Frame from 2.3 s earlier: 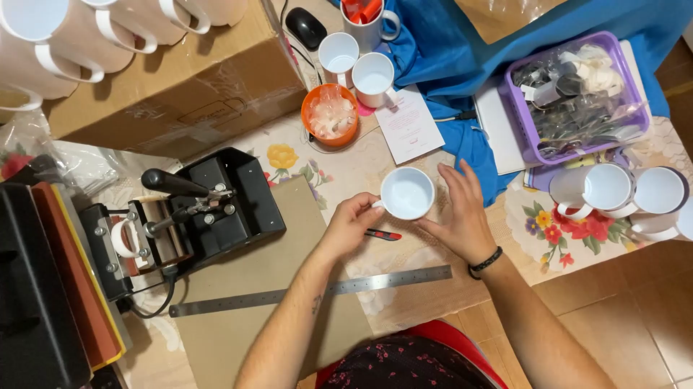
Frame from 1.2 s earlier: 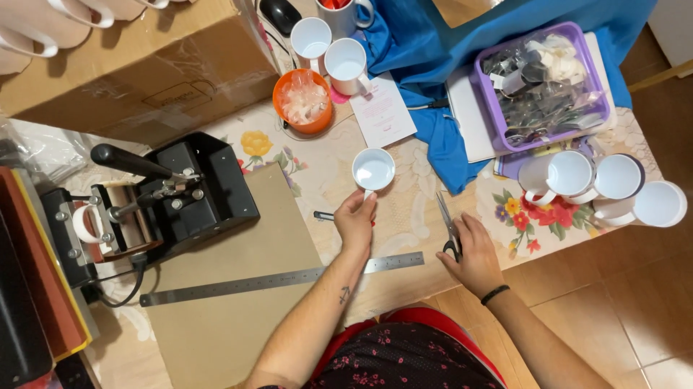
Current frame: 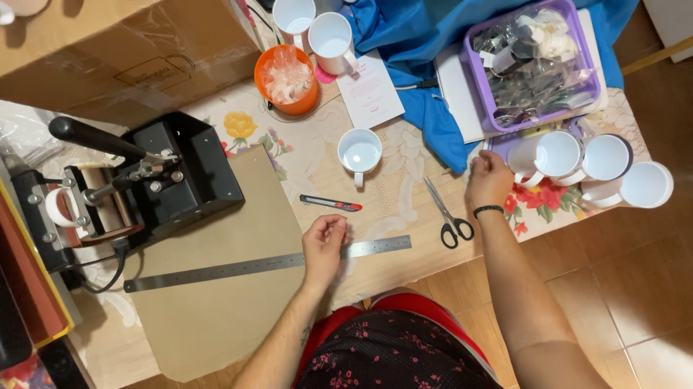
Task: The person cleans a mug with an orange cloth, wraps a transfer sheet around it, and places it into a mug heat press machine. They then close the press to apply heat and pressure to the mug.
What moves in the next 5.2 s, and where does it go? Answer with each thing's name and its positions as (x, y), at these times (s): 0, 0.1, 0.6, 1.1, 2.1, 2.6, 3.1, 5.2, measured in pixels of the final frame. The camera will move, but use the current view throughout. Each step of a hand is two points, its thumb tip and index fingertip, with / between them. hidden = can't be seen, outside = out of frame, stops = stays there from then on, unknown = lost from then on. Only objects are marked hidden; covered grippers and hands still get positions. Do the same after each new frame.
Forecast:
small scrap of tape: (476, 156) (475, 154) (382, 104) (278, 73) hidden hidden hidden hidden
white mug: (330, 39) (330, 39) (330, 39) (330, 39) (330, 39) (336, 37) (419, 148) (387, 146)
left hand: (342, 221)/(345, 219) (342, 219)/(346, 217) (323, 203)/(324, 200) (277, 202)/(281, 201) (287, 213)/(291, 211) (282, 215)/(285, 214) (299, 218)/(301, 216) (219, 303)/(208, 294)
right hand: (476, 158)/(481, 152) (469, 155)/(478, 153) (380, 106)/(384, 105) (286, 78)/(283, 76) (339, 34)/(349, 21) (357, 55)/(357, 56) (425, 176)/(421, 178) outside

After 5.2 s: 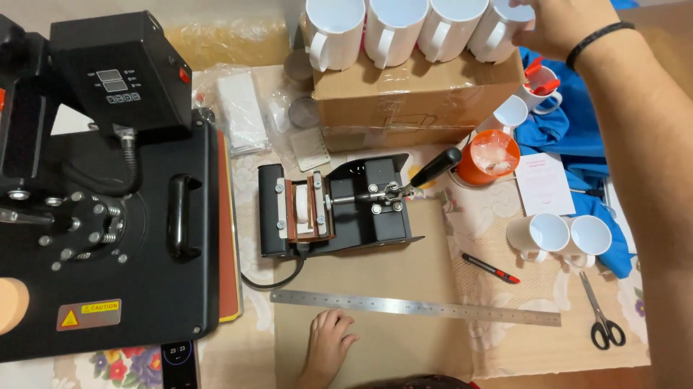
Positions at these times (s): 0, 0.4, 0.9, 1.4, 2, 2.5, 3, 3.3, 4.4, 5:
dark-rimmed white mug wrapped in transfer paper: (500, 29) (524, 24) (518, 274) (524, 309) (521, 324) (494, 348) (520, 347) (534, 372) (490, 264) (448, 210)
left hand: (359, 338)/(352, 325) (361, 334)/(356, 323) (502, 332)/(483, 274) (529, 371)/(506, 277) outside/(458, 253) outside/(515, 301) outside/(512, 350) outside/(507, 381) outside/(405, 366) (380, 378)/(386, 376)
right hand: (514, 38)/(513, 9) (535, 41)/(561, 23) (527, 320)/(531, 303) (547, 368)/(537, 330) (540, 376)/(552, 373) (515, 386)/(478, 312) outside/(545, 380) outside (497, 288)/(503, 293) (463, 225)/(461, 230)

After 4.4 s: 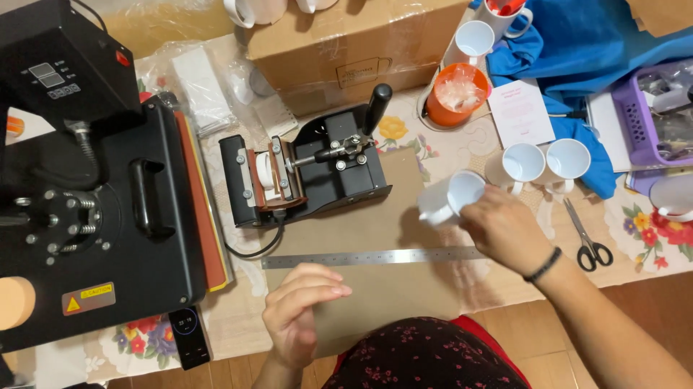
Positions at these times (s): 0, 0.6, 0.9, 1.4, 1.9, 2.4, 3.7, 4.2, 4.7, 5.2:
dark-rimmed white mug wrapped in transfer paper: (453, 198) (418, 153) (418, 154) (421, 155) (421, 156) (441, 151) (468, 145) stops
left hand: (308, 340)/(342, 296) (323, 310)/(334, 310) (314, 302)/(324, 307) (315, 296)/(328, 301) (340, 280)/(350, 288) (340, 280)/(351, 285) (306, 293)/(317, 298) (298, 306)/(303, 306) (305, 293)/(309, 297) (379, 266)/(378, 244)
right hand: (461, 220)/(467, 225) (434, 166)/(433, 172) (433, 169)/(434, 172) (434, 170)/(425, 166) (442, 179)/(431, 161) (453, 170)/(451, 173) (371, 203)/(375, 201) (332, 129)/(344, 139) (348, 237)/(331, 226) (459, 230)/(454, 218)

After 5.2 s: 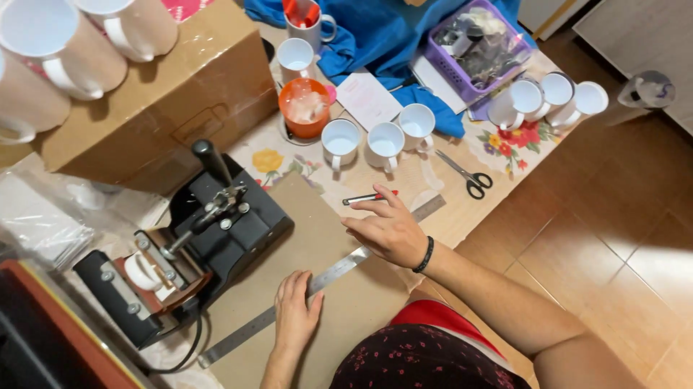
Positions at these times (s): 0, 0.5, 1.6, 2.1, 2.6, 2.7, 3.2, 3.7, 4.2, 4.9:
orange cloth: hidden hidden hidden hidden outside outside (267, 324) outside (232, 374) (293, 382)
left hand: (320, 294)/(309, 275) (344, 294)/(317, 272) unknown
right hand: (354, 231)/(345, 222) (383, 191)/(377, 190) (304, 372)/(296, 368) outside outside outside (284, 384)/(267, 350) (280, 376)/(287, 350) (295, 325)/(285, 321) (272, 387)/(263, 380)

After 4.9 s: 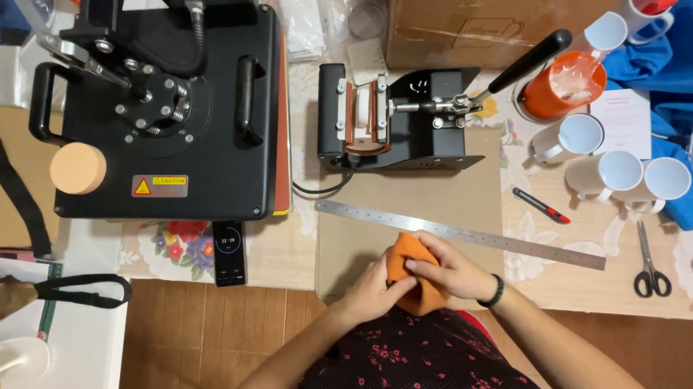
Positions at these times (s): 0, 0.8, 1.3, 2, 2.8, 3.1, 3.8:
orange cloth: (415, 274) (402, 271) (416, 264) (416, 241) (401, 208) (359, 176) (386, 243)
left hand: (413, 278)/(407, 257) (396, 233)/(408, 235) (412, 228)/(411, 249) (394, 218)/(398, 227) (371, 202)/(375, 197) (298, 160)/(300, 146) (379, 214)/(379, 186)
right hand: (409, 263)/(399, 252) (403, 258)/(398, 221) (423, 252)/(436, 261) (424, 245)/(446, 247) (436, 233)/(421, 199) (402, 234)/(401, 197) (410, 290)/(362, 298)

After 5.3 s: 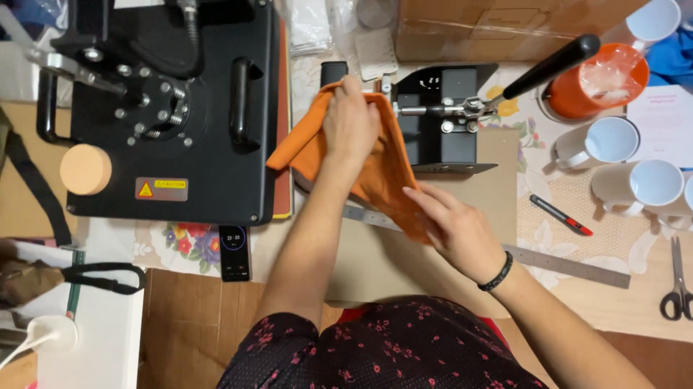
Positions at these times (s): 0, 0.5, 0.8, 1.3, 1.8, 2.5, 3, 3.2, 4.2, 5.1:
orange cloth: (363, 162) (382, 151) (371, 147) (376, 149) (373, 148) (375, 146) (374, 149) (375, 155) (430, 255) (478, 255)
mug press lever with black grip: (550, 66) (550, 66) (550, 66) (537, 77) (577, 86) (573, 106) (556, 112) (554, 111) (573, 112) (573, 112)
white mug wrapped in transfer paper: hidden hidden hidden hidden hidden hidden hidden hidden (433, 228) (599, 251)
left hand: (370, 108)/(353, 87) (376, 102)/(365, 96) (376, 106)/(364, 98) (373, 104)/(363, 95) (369, 105)/(362, 104) (370, 104)/(363, 100) (372, 114)/(366, 103) (376, 131)/(368, 119) (405, 259)/(391, 225) (520, 260)/(520, 242)
right hand: (424, 215)/(407, 188) (450, 183)/(439, 150) (498, 101)/(494, 72) (547, 68)/(558, 74) (583, 83)/(589, 99) (540, 115)/(566, 109) (536, 125)/(541, 109) (534, 124)/(541, 110) (559, 142)/(600, 108) (512, 281)/(535, 253)

